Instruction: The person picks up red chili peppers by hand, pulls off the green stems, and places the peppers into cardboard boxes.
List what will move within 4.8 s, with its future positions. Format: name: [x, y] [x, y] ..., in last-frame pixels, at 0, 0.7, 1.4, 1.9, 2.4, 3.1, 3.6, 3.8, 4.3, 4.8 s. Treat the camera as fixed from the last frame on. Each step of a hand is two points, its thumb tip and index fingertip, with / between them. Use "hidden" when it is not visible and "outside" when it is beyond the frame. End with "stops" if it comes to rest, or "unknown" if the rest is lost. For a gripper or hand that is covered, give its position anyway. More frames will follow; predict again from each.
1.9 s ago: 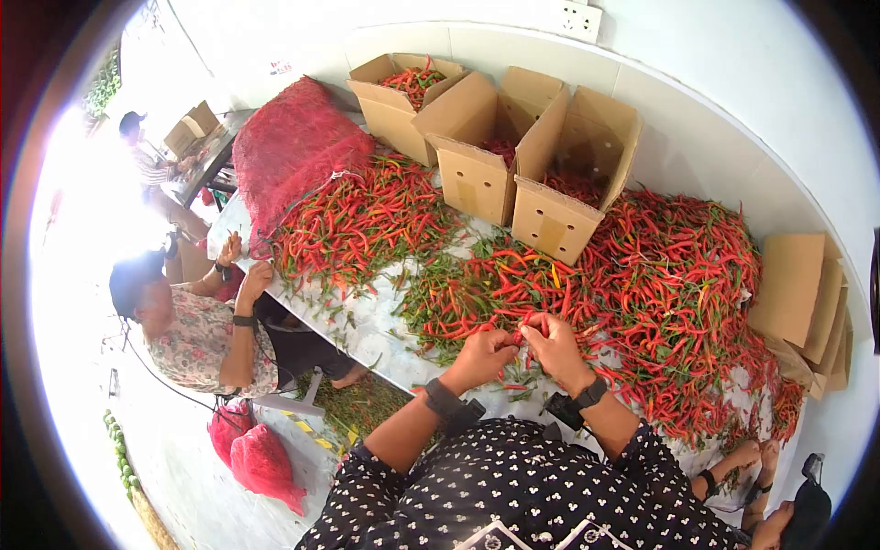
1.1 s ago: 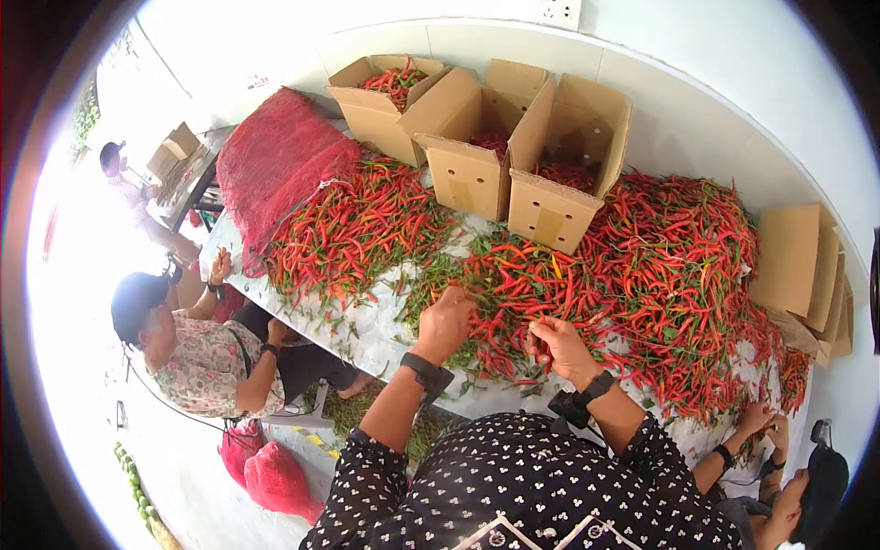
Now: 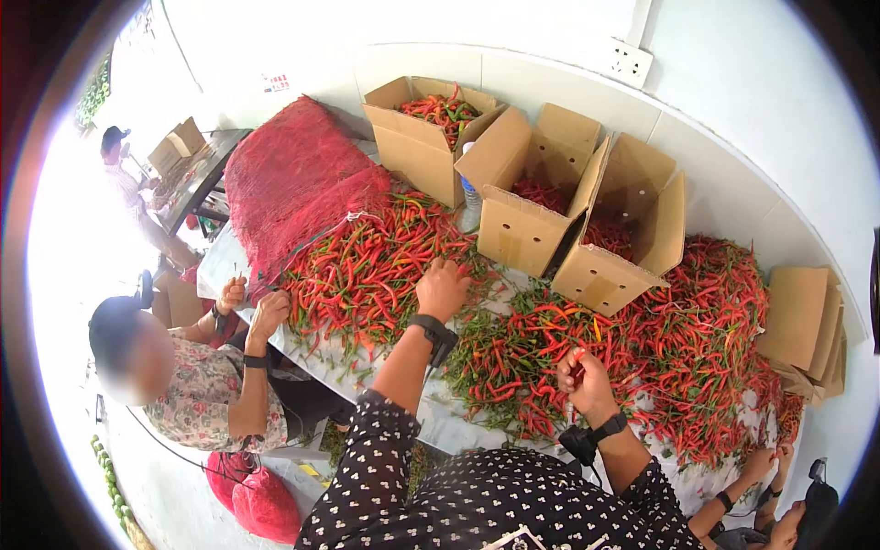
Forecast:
bunch of red chili peppers: [576, 367] [535, 348] [533, 369] [560, 367] [555, 372] [544, 352] [555, 363] [550, 353] [546, 358] [543, 369]
left hand: [466, 281]/[454, 278] [512, 353]/[514, 350] [503, 337]/[500, 360] [491, 320]/[491, 301] [499, 288]/[494, 286] [527, 358]/[530, 339] [474, 318]/[476, 309] [478, 329]/[483, 332] [522, 372]/[521, 380] [487, 369]/[489, 363]
right hand: [579, 351]/[577, 363] [518, 349]/[513, 344] [523, 376]/[524, 370] [564, 351]/[555, 354] [553, 352]/[551, 363] [532, 347]/[531, 349] [552, 348]/[547, 352] [537, 352]/[534, 349] [527, 363]/[527, 366] [525, 372]/[528, 374]

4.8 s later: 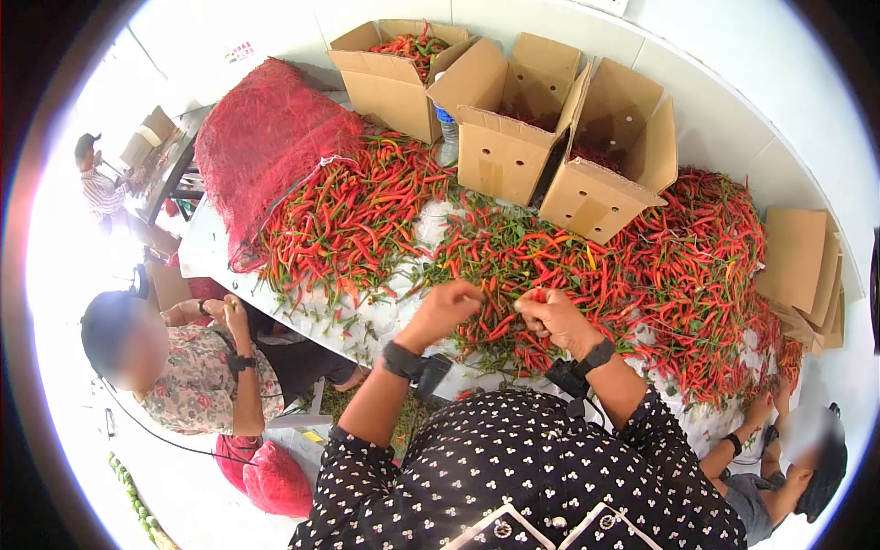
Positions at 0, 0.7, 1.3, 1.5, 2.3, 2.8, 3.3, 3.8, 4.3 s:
bunch of red chili peppers: [536, 298] [536, 304] [558, 313] [547, 318] [527, 312] [668, 142] [546, 283] [524, 308] [550, 282]
red chili pepper: hidden hidden [502, 332] [506, 321] [513, 312] hidden hidden hidden hidden
left hand: [476, 303]/[478, 297] [518, 295]/[518, 299] [493, 335]/[479, 333] [498, 337]/[491, 335] [506, 308]/[499, 308] [552, 143]/[550, 133] [159, 460]/[199, 464] outside/[250, 528] [462, 422]/[442, 423]
right hand: [517, 303]/[521, 305] [517, 315]/[519, 312] [547, 302]/[545, 306] [538, 311]/[534, 311] [507, 326]/[516, 332] [646, 131]/[641, 123] [534, 291]/[537, 288] [519, 322]/[522, 313] [529, 285]/[526, 286]

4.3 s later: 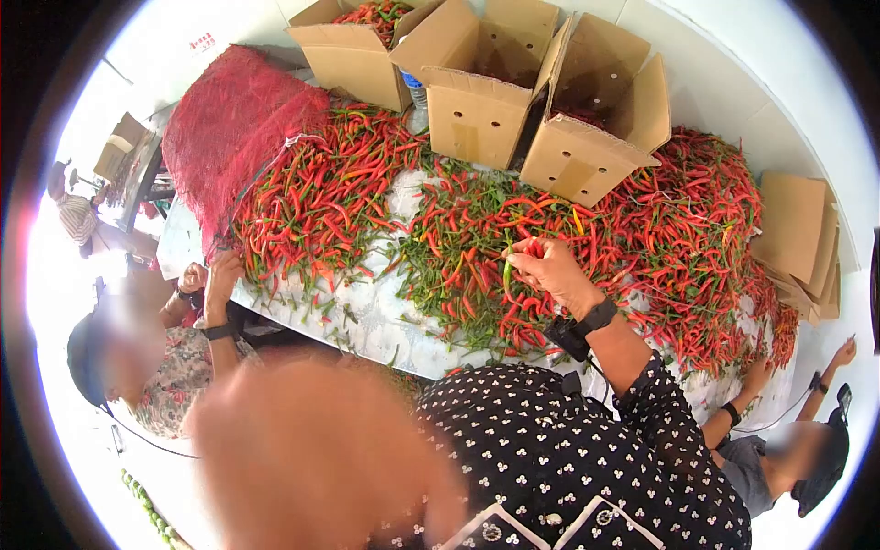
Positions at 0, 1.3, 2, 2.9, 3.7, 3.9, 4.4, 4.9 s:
bunch of red chili peppers: [533, 252] [517, 222] [545, 238] [534, 249] [508, 236] [523, 254] [524, 249] [529, 255]
green chili pepper: [507, 276] [472, 216] hidden hidden hidden hidden hidden hidden
left hand: [409, 461]/[392, 456] [467, 227]/[470, 232] [436, 155]/[436, 154] [472, 228]/[466, 228] [484, 249]/[480, 240] [464, 208]/[459, 202] [482, 231]/[472, 227] [472, 201]/[467, 194]
right hand: [510, 256]/[508, 256] [494, 224]/[489, 222] [528, 236]/[523, 234] [518, 246]/[516, 252] [495, 238]/[495, 239] [516, 237]/[517, 243] [514, 239]/[510, 239] [521, 238]/[520, 246]

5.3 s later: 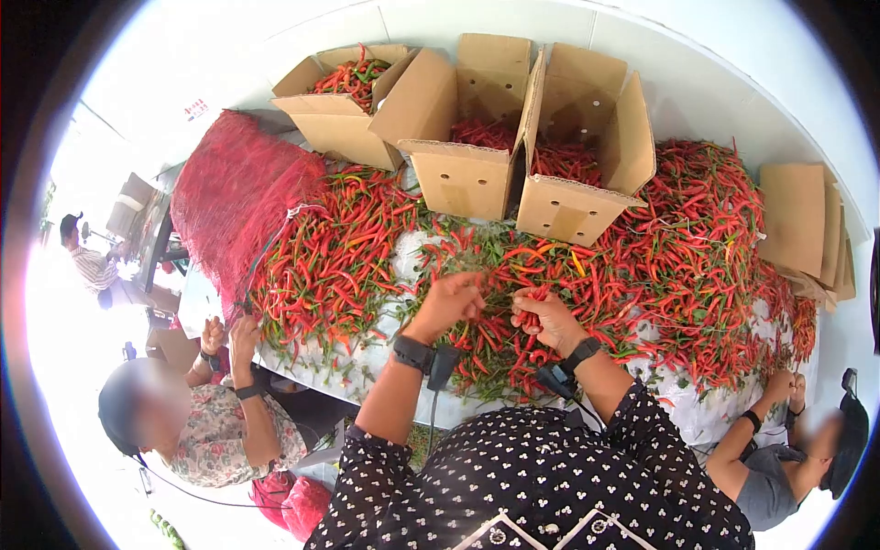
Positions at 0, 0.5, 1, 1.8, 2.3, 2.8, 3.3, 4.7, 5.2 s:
bunch of red chili peppers: [532, 305] [531, 309] [530, 304] [534, 303] [527, 300] [514, 303] [514, 306] hidden hidden
orange-red chili pepper: hidden hidden hidden hidden hidden hidden hidden [404, 286] [464, 324]
left hand: [473, 289]/[481, 280] [470, 261]/[472, 250] [485, 277]/[479, 276] [459, 239]/[475, 229] [451, 278]/[457, 281] [493, 317]/[489, 306] [497, 322]/[504, 286] [410, 289]/[413, 287] [465, 334]/[465, 308]
right hand: [518, 298]/[516, 298] [520, 294]/[522, 303] [519, 294]/[515, 297] [522, 293]/[522, 299] [518, 291]/[513, 296] [498, 308]/[496, 309] [495, 312]/[493, 313] [456, 80]/[465, 67] [471, 336]/[471, 334]

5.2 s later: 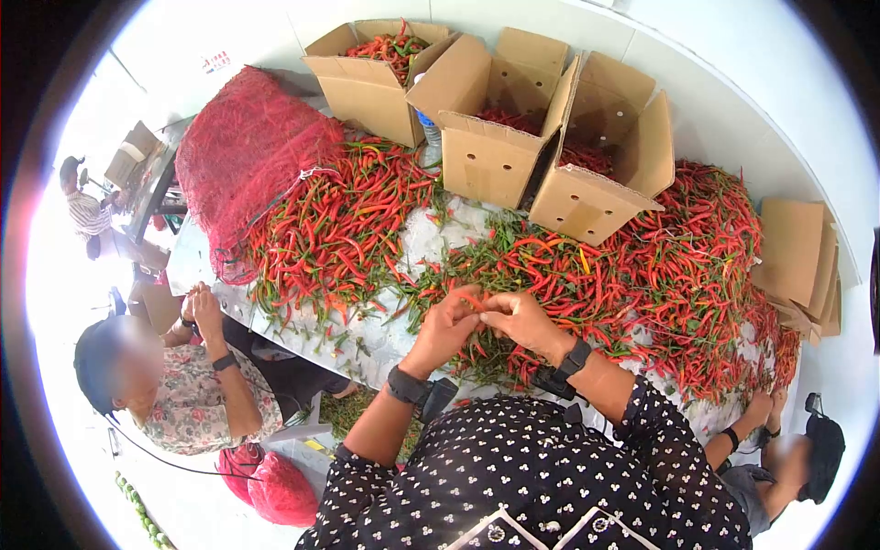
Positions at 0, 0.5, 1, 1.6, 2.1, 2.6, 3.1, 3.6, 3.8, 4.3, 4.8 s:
orange-red chili pepper: [474, 302] [487, 308] [537, 288] [570, 335] hidden hidden hidden hidden hidden hidden hidden
yellow-orange chili pepper: hidden hidden hidden hidden hidden [482, 301] [495, 330] hidden hidden hidden hidden
red chili pepper: hidden hidden hidden hidden hidden hidden hidden hidden hidden [487, 296] [501, 307]
left hand: [474, 313]/[477, 287] [482, 325]/[482, 328] [463, 313]/[459, 305] [436, 306]/[434, 285] [451, 314]/[452, 312] [475, 315]/[473, 314] [480, 334]/[486, 324] [468, 297]/[466, 273] [500, 299]/[496, 263] [477, 305]/[469, 298] [469, 325]/[466, 320]
right hand: [481, 316]/[479, 314] [492, 312]/[490, 308] [546, 284]/[538, 284] [572, 325]/[565, 324] [613, 468]/[611, 472] [606, 412]/[609, 418] [507, 335]/[506, 333] [611, 187]/[613, 173] [518, 282]/[502, 305] [534, 299]/[526, 315] [505, 307]/[501, 312]

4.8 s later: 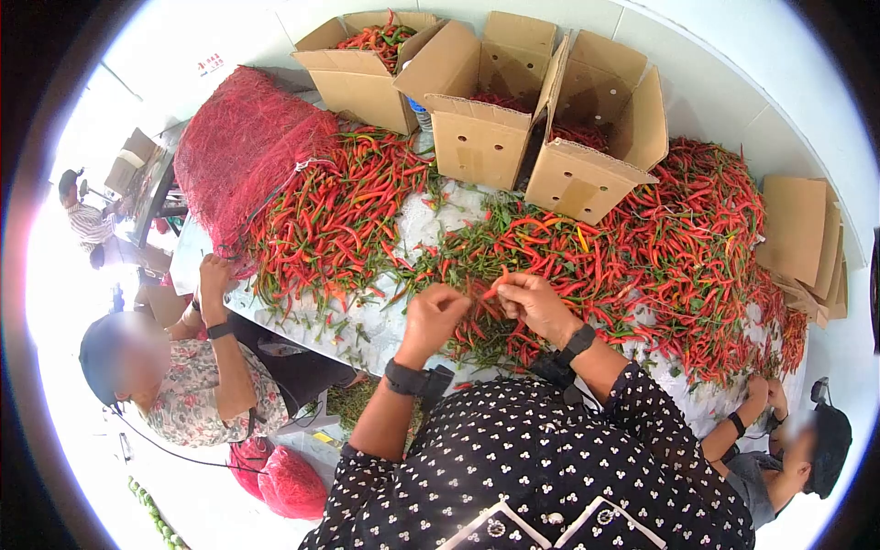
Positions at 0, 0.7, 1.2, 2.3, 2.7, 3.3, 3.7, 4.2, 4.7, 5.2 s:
red chili pepper: [496, 286] [593, 112] hidden hidden hidden hidden hidden hidden hidden hidden
small bunch of red chili peppers: hidden [430, 279] [470, 293] [494, 302] [491, 294] [499, 301] [502, 308] [507, 302] [485, 292] [507, 293]
red chili pepper: hidden hidden hidden hidden hidden hidden hidden [440, 269] [457, 298] hidden
left hand: [464, 305]/[462, 301] [433, 285]/[435, 280] [465, 306]/[463, 277] [458, 285]/[455, 283] [474, 294]/[468, 288] [479, 297]/[477, 296] [437, 269]/[420, 273] [433, 291]/[426, 283] [452, 308]/[449, 307] [413, 292]/[411, 285]
right hand: [500, 285]/[496, 291] [611, 129]/[579, 134] [470, 292]/[465, 295] [487, 284]/[482, 290] [482, 289]/[481, 288] [489, 298]/[489, 301] [495, 295]/[493, 298] [494, 288]/[489, 293] [466, 295]/[464, 295] [499, 265]/[494, 283]

